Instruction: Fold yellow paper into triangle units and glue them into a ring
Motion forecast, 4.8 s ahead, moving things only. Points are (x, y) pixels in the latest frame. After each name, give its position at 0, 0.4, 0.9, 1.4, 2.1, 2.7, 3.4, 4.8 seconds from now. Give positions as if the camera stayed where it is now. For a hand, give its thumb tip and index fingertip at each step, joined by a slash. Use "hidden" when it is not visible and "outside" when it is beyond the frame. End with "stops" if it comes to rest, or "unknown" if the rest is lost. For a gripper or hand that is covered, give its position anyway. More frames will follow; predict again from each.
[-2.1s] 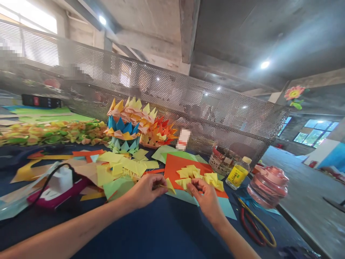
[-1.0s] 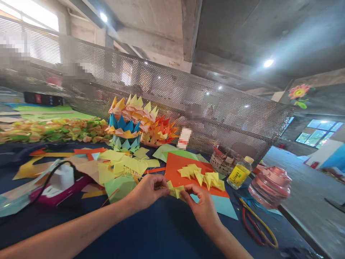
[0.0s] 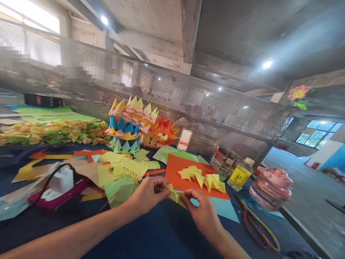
yellow folded paper chain: (170, 191) (170, 193) (167, 195) (165, 198) (164, 201) (164, 199) (167, 198) (164, 191)
yellow paper triangle unit: (178, 196) (178, 197) (181, 201) (178, 205) (178, 206) (178, 204) (180, 203) (172, 194)
left hand: (170, 192)/(165, 195) (170, 192)/(167, 192) (171, 198)/(171, 191) (177, 204)/(173, 202) (173, 203)/(170, 208) (173, 201)/(170, 205) (174, 206)/(176, 197) (164, 193)/(168, 185)
right hand: (181, 194)/(183, 201) (180, 196)/(182, 203) (176, 201)/(177, 209) (177, 205)/(175, 210) (174, 209)/(179, 217) (174, 207)/(178, 213) (178, 208)/(176, 207) (193, 183)/(198, 197)

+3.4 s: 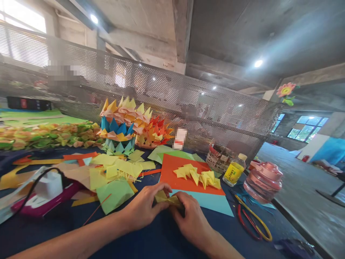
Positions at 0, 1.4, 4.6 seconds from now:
yellow folded paper chain: (162, 197) (159, 190) (168, 186)
yellow paper triangle unit: (175, 201) (167, 193) hidden
blue hot glue gun: (295, 249) (295, 249) (259, 201)
left hand: (169, 204)/(171, 196) (159, 192)/(163, 184) (165, 186)/(164, 193)
right hand: (173, 206)/(171, 205) (188, 181)/(193, 194) (243, 209)/(240, 207)

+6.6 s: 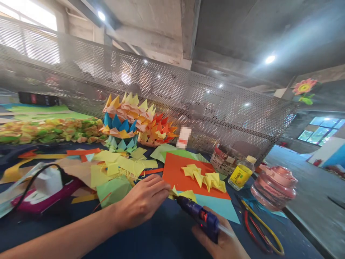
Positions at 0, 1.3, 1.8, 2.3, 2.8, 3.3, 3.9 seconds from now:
yellow folded paper chain: (172, 192) (160, 175) (161, 179) (162, 182) (164, 182) (167, 194) (167, 198)
yellow paper triangle unit: (188, 195) (188, 195) (188, 195) (188, 195) (191, 198) (179, 199) (175, 205)
blue hot glue gun: (202, 216) (248, 225) (263, 237) (284, 254) outside stops
left hand: (166, 194)/(169, 198) (162, 176)/(160, 181) (162, 180)/(160, 185) (161, 184)/(160, 189) (162, 184)/(160, 189) (166, 196)/(163, 200) (166, 200)/(164, 203)
right hand: (196, 228)/(197, 213) (245, 230)/(247, 221) unknown

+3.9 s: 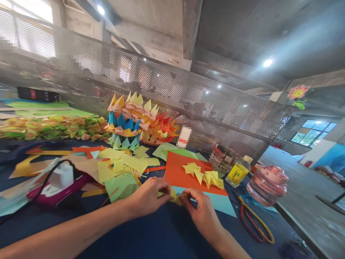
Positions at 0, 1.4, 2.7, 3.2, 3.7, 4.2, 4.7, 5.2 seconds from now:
yellow folded paper chain: (171, 193) (173, 197) hidden (174, 206) (174, 202) (171, 188) (171, 190) (171, 195)
yellow paper triangle unit: (178, 199) (177, 200) hidden (178, 207) (178, 204) (176, 190) hidden hidden
yellow paper triangle unit: hidden hidden hidden hidden hidden hidden (199, 177) (178, 198)
left hand: (170, 195)/(168, 198) (170, 195)/(169, 202) (174, 197)/(171, 206) (174, 202)/(172, 207) (172, 196)/(170, 204) (167, 184)/(169, 186) (168, 187)/(169, 188) (172, 194)/(174, 196)
right hand: (182, 195)/(182, 203) (178, 205)/(176, 202) (176, 205)/(177, 208) (176, 205)/(177, 211) (173, 206)/(176, 207) (184, 192)/(187, 199) (197, 185)/(194, 183) (180, 197)/(182, 201)

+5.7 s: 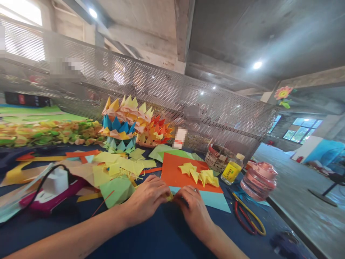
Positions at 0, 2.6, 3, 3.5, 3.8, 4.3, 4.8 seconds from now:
yellow folded paper chain: (169, 196) (169, 196) (166, 184) (168, 184) (168, 187) stops
yellow paper triangle unit: (172, 198) (187, 196) stops
blue hot glue gun: (286, 245) (287, 218) (198, 192) (192, 199) stops
left hand: (168, 196)/(169, 199) (166, 195)/(165, 200) (163, 182)/(163, 189) (164, 184)/(164, 189) (165, 187)/(168, 190) stops
right hand: (176, 197)/(176, 202) (274, 226)/(283, 240) (194, 201)/(195, 206) (189, 208)/(190, 210) (189, 210)/(190, 211) stops

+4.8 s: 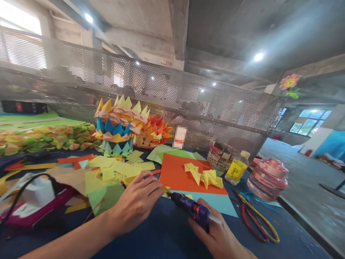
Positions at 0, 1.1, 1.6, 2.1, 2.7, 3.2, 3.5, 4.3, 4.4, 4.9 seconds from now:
yellow folded paper chain: (166, 192) (165, 187) (165, 188) (164, 189) (166, 193) (167, 203) (168, 204) stops
yellow paper triangle unit: (189, 197) (189, 197) (189, 197) (189, 197) (185, 200) (177, 202) (175, 207) (172, 209) stops
blue hot glue gun: (193, 209) (224, 197) (286, 231) (285, 243) (272, 234) stops
left hand: (161, 191)/(165, 195) (159, 185)/(163, 190) (160, 187)/(162, 194) (160, 187)/(160, 194) (163, 193)/(160, 199) (164, 202)/(160, 207) stops
right hand: (191, 220)/(191, 218) (227, 204)/(227, 199) (283, 236)/(292, 236) (282, 243)/(284, 235) (185, 201)/(193, 206) (180, 201)/(182, 209) (179, 203)/(179, 211) (178, 206)/(176, 212) (177, 207)/(176, 213) (177, 209)/(175, 215)

